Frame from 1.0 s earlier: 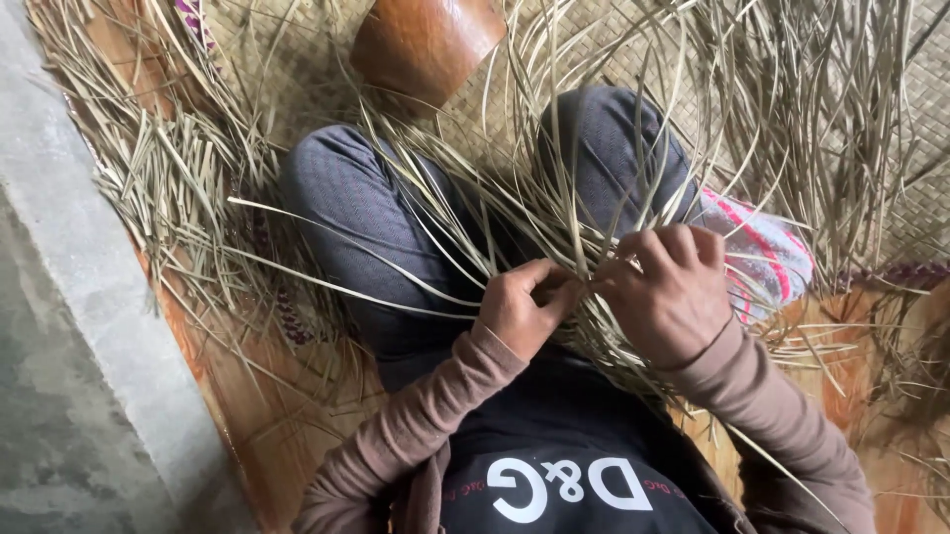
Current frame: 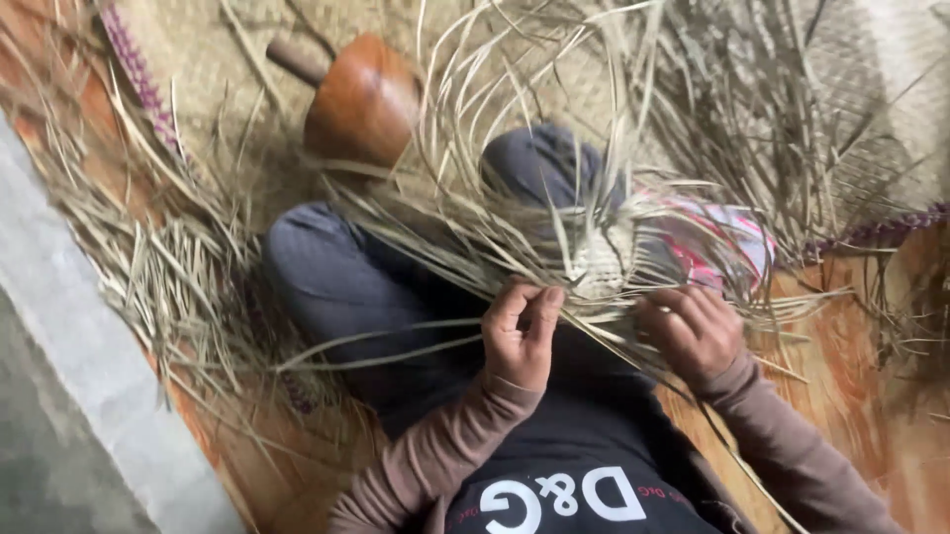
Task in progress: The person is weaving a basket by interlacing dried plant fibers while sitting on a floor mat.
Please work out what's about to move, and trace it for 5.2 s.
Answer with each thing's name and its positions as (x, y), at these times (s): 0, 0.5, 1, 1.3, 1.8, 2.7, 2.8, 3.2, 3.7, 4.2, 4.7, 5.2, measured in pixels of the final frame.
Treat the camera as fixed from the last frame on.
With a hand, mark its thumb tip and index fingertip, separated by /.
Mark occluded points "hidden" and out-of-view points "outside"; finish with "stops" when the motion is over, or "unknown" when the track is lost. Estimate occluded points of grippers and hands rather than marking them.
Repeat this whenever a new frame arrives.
partly woven straw basket with long loose strands: (600, 261) (605, 266) (610, 254) (615, 257) (622, 252) (616, 256) (610, 256) (625, 255) (616, 221) (634, 240) (634, 250) (630, 248)
left hand: (559, 289)/(560, 306) (565, 297)/(563, 309) (578, 295)/(579, 306) (579, 295)/(589, 304) (551, 357)/(531, 374) (568, 285)/(565, 288) (566, 283)/(562, 289) (593, 295)/(577, 304) (575, 271)/(569, 279) (590, 280)/(589, 280) (591, 283)/(586, 286) (592, 284)/(589, 290)
right hand: (643, 312)/(647, 310) (829, 306)/(816, 291) (591, 300)/(591, 278) (602, 301)/(591, 289) (602, 295)/(576, 280) (600, 297)/(600, 286) (594, 306)/(601, 289) (601, 283)/(615, 272) (570, 277)/(563, 254) (605, 286)/(615, 274) (609, 327)/(611, 326) (599, 295)/(614, 290)

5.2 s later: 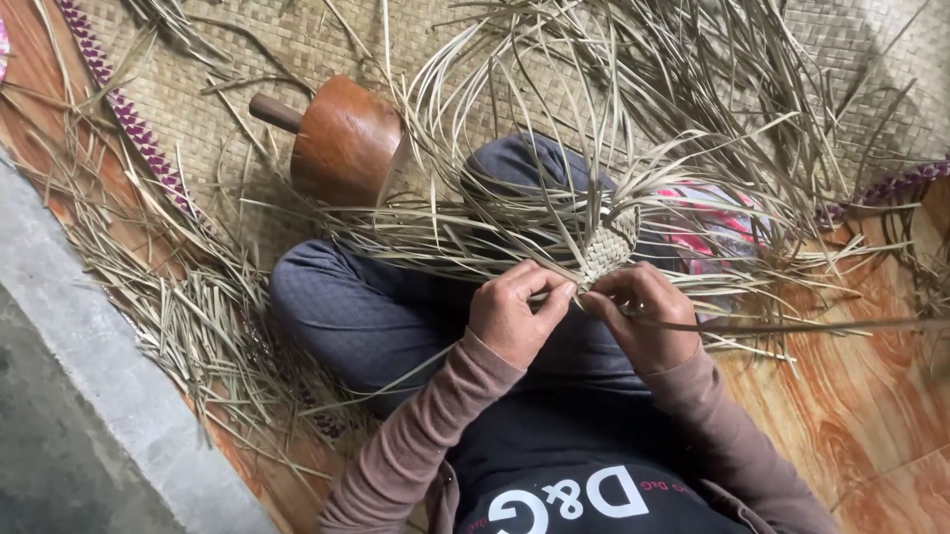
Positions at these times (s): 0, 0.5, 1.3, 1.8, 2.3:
right hand: (582, 296)/(596, 290) (583, 304)/(590, 303) (590, 289)/(575, 280) (574, 277)/(571, 272) (602, 321)/(606, 301)

